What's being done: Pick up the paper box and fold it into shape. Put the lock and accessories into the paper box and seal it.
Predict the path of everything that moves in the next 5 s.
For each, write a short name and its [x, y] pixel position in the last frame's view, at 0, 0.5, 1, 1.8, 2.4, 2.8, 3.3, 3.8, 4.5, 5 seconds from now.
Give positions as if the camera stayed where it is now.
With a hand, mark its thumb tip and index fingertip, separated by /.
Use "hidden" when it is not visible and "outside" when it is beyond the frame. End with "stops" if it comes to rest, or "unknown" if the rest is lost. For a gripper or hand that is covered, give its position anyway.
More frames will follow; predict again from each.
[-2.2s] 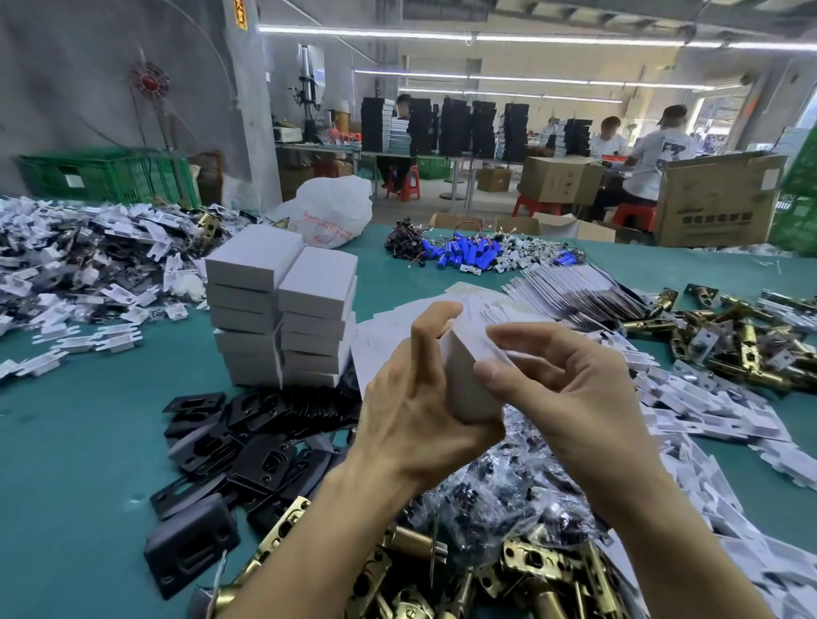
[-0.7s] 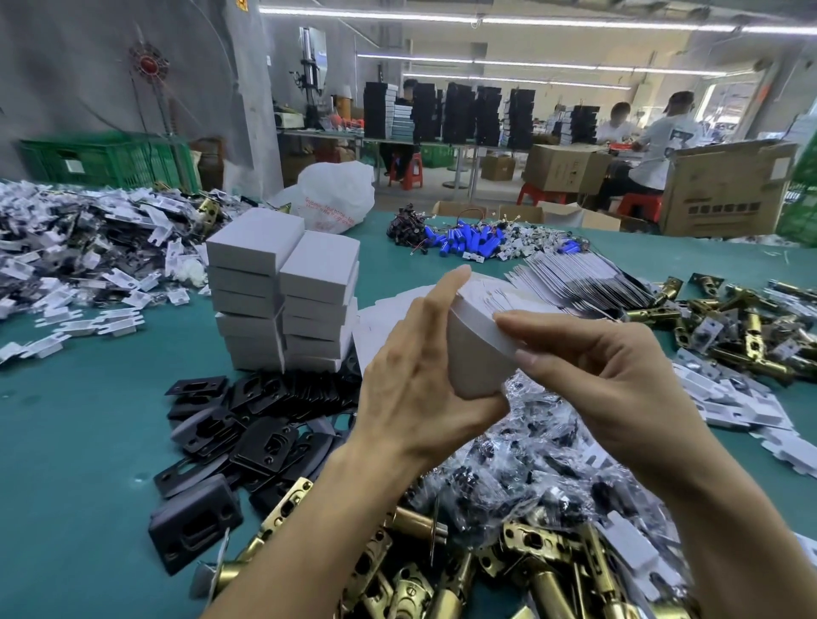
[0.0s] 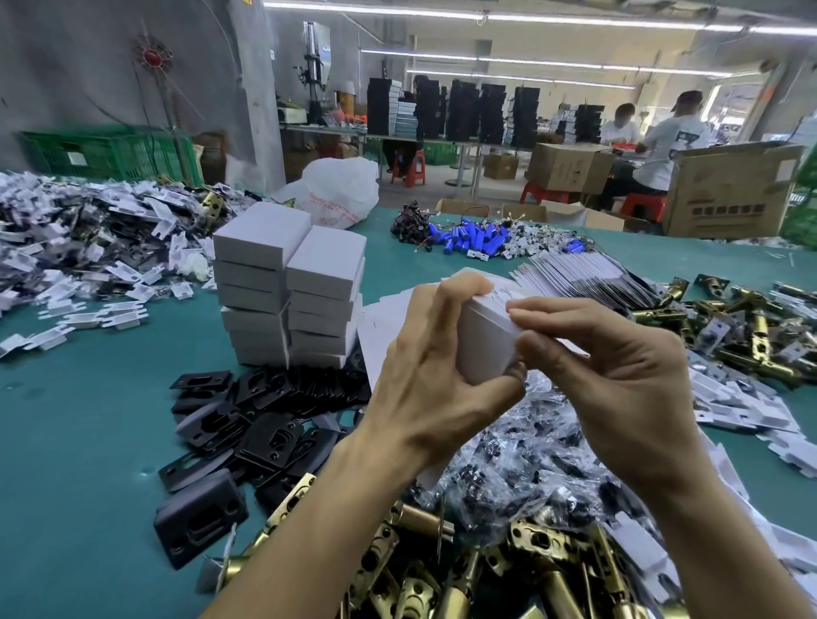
white paper box: [485, 340] [481, 350] [452, 342] [360, 297] [462, 357] [456, 350] [442, 327] [434, 312] [438, 314] [464, 318]
brass door latch: [421, 522] [421, 522] [421, 522] [404, 441] [526, 247] [485, 266] hidden hidden hidden hidden
white plastic insert: hidden hidden hidden hidden hidden hidden hidden hidden [618, 425] [536, 251]
left hand: [531, 360]/[494, 287] [519, 372]/[488, 297] [422, 268]/[499, 317] [424, 300]/[357, 255] [514, 398]/[496, 313] [510, 388]/[503, 322] [469, 336]/[467, 319] [462, 320]/[457, 293] [482, 335]/[470, 296] [493, 378]/[486, 340]
right hand: [520, 345]/[515, 312] [486, 357]/[483, 324] [472, 386]/[450, 336] [427, 466]/[369, 390] [505, 269]/[557, 181] [474, 303]/[476, 261] [578, 322]/[563, 329] [603, 415]/[604, 388] [617, 440]/[629, 450] [558, 221]/[560, 216]

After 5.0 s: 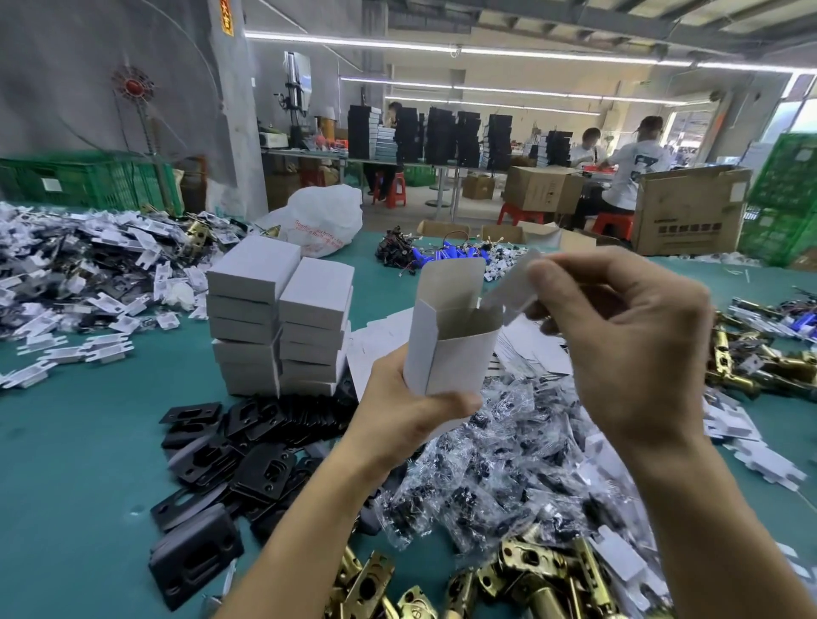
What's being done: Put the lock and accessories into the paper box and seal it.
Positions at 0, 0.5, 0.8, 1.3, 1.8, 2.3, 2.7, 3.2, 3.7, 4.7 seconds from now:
white paper box: [451, 347] [447, 348] [445, 347] [445, 351] [391, 320] [347, 292] [343, 290] [412, 339] [443, 342] [438, 340]
white plastic insert: [513, 291] [475, 323] [465, 326] hidden hidden hidden hidden hidden hidden hidden
black strike plate: hidden hidden hidden hidden hidden hidden hidden [501, 341] [537, 302] [464, 310]
left hand: [480, 403]/[472, 367] [474, 400]/[471, 362] [472, 398]/[467, 364] [473, 400]/[464, 359] [428, 340]/[408, 337] [383, 310]/[362, 309] [381, 308]/[365, 301] [443, 372]/[423, 347] [465, 397]/[454, 361] [461, 375]/[451, 338]
right hand: [532, 265]/[533, 262] [471, 304]/[467, 321] [473, 305]/[462, 327] [459, 315]/[451, 340] [463, 351]/[466, 370] [301, 473]/[320, 452] [339, 427]/[347, 427] [501, 335]/[507, 314] [536, 284]/[521, 258] [481, 304]/[469, 290]

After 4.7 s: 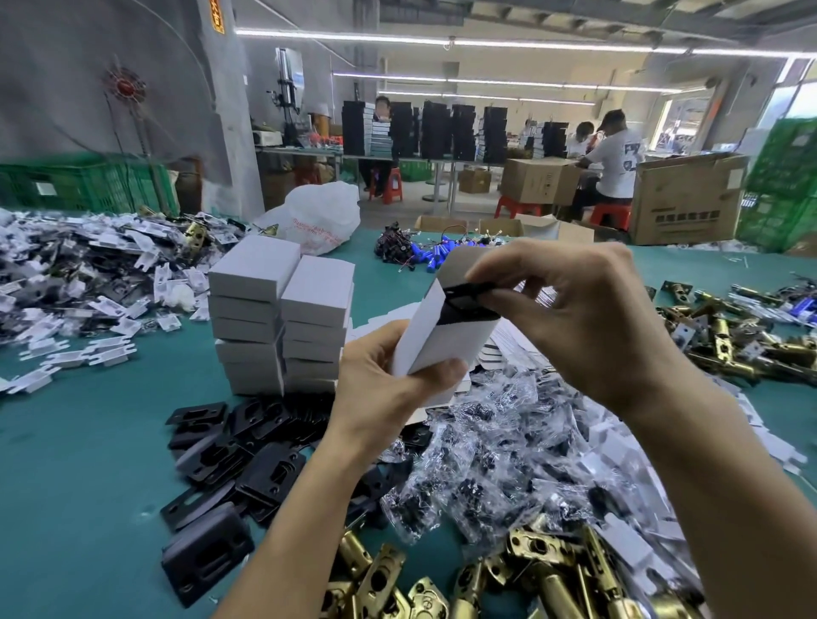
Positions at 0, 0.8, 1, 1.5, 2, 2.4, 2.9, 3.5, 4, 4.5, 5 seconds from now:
white paper box: [442, 334] [451, 352] [457, 359] [449, 339] [441, 347] [396, 324] [403, 330] [437, 351] [427, 351] [432, 349] [436, 352]
black strike plate: [467, 304] [467, 303] [478, 298] [459, 296] [442, 301] hidden hidden hidden hidden hidden hidden
small clear bag of screws: hidden hidden hidden hidden hidden hidden [461, 409] [438, 288] [416, 308] hidden hidden
left hand: [466, 369]/[454, 332] [468, 379]/[461, 340] [468, 382]/[466, 345] [470, 387]/[452, 329] [462, 379]/[443, 340] [427, 342]/[417, 328] [441, 346]/[417, 330] [464, 380]/[448, 348] [458, 374]/[444, 345] [462, 373]/[448, 342] [466, 376]/[454, 346]
right hand: [484, 297]/[472, 284] [475, 284]/[460, 284] [478, 280]/[470, 274] [473, 271]/[452, 277] [465, 290]/[425, 301] [477, 393]/[474, 387] [457, 413]/[468, 404] [434, 305]/[446, 264] [431, 311]/[444, 324] [438, 309]/[436, 318] [440, 316]/[430, 319]

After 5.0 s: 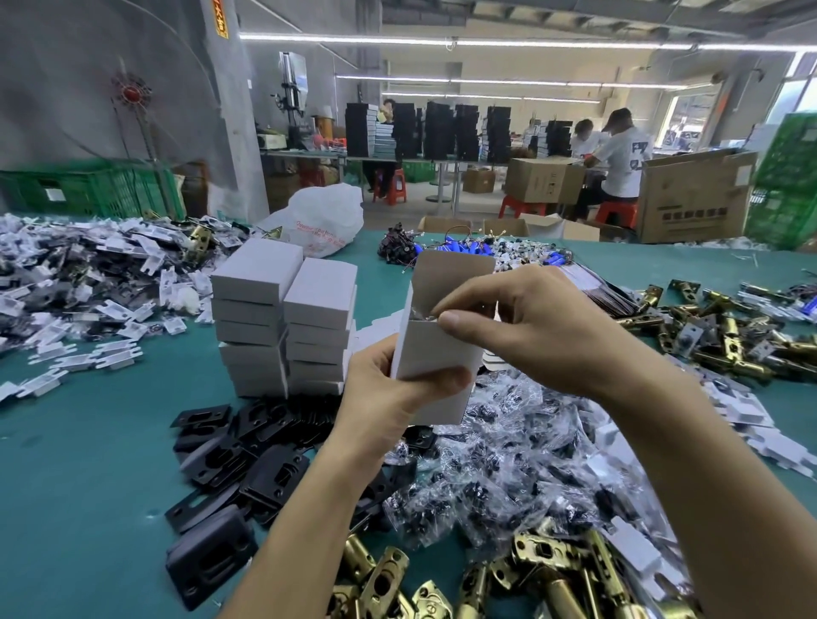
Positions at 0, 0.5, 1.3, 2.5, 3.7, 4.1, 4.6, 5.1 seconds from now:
white paper box: [439, 354] [436, 356] [473, 382] [483, 431] [482, 434] [483, 433] [490, 375] [487, 342]
left hand: [470, 378]/[457, 348] [471, 380]/[459, 358] [486, 386]/[497, 356] [480, 420]/[459, 396] [472, 409]/[465, 387] [467, 405]/[482, 382] [485, 384]/[472, 377] [483, 364]/[457, 343]
right hand: [442, 317]/[433, 321] [424, 336]/[409, 309] [502, 369]/[496, 315] [500, 377]/[486, 382] [500, 409]/[488, 382] [500, 414]/[485, 386] [535, 357]/[528, 328] [520, 348]/[555, 284]

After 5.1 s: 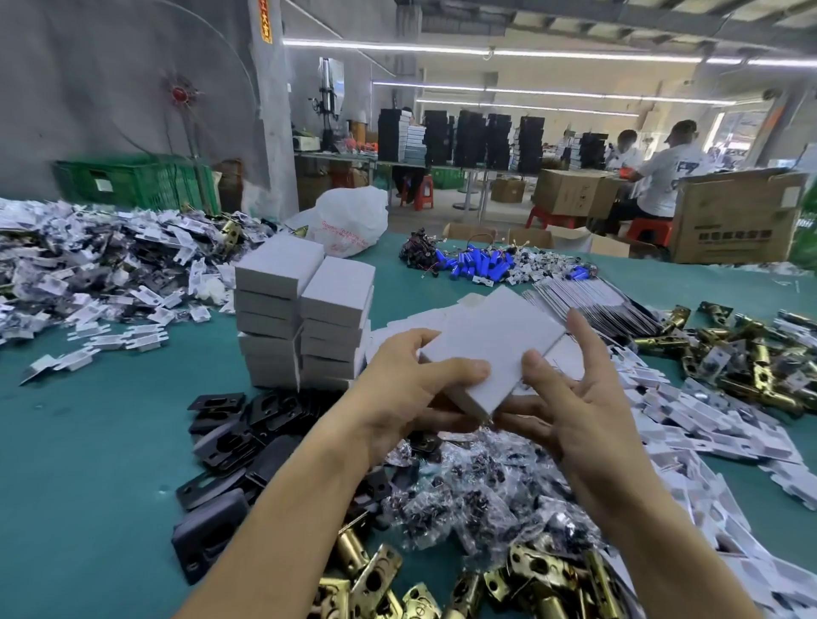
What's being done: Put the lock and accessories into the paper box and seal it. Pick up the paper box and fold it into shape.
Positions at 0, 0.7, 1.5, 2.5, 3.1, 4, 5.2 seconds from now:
white paper box: [493, 350] [338, 265] [343, 263] [344, 270] stops
white paper box: hidden [430, 366] [430, 366] [430, 366] [424, 370] [487, 397] [471, 424]
left hand: [490, 372]/[466, 350] [320, 248]/[301, 286] [319, 257]/[287, 299] [339, 270]/[307, 309] [421, 399]/[374, 367] [484, 324]/[526, 365] [452, 328]/[522, 376]
right hand: [527, 358]/[569, 297] [490, 394]/[482, 369] [491, 396]/[478, 373] [485, 404]/[473, 385] [489, 400]/[477, 382] [503, 414]/[500, 384] [477, 457]/[449, 345]

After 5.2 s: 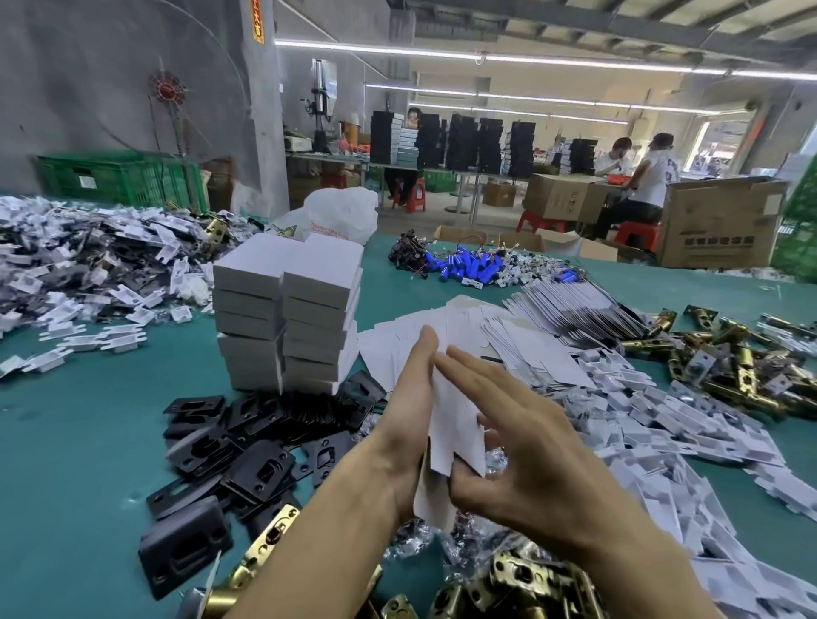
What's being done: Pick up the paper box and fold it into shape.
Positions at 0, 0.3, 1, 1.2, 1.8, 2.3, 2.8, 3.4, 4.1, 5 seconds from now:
white paper box: [452, 428] [456, 407] [446, 377] [467, 368] [474, 383] [476, 388] [478, 386] [467, 384] [460, 387] [470, 369]
left hand: [436, 328]/[507, 378] [451, 322]/[490, 377] [497, 395]/[446, 326] [510, 392]/[462, 334] [502, 426]/[462, 333] [505, 434]/[470, 313] [506, 434]/[482, 314] [517, 408]/[470, 329] [514, 404]/[461, 339] [487, 367]/[467, 286]
right hand: [459, 462]/[432, 345] [468, 427]/[441, 347] [483, 394]/[482, 322] [476, 391]/[474, 335] [517, 349]/[513, 350] [500, 369]/[500, 342] [498, 384]/[493, 364] [506, 403]/[500, 352] [491, 393]/[484, 370] [513, 367]/[516, 338]

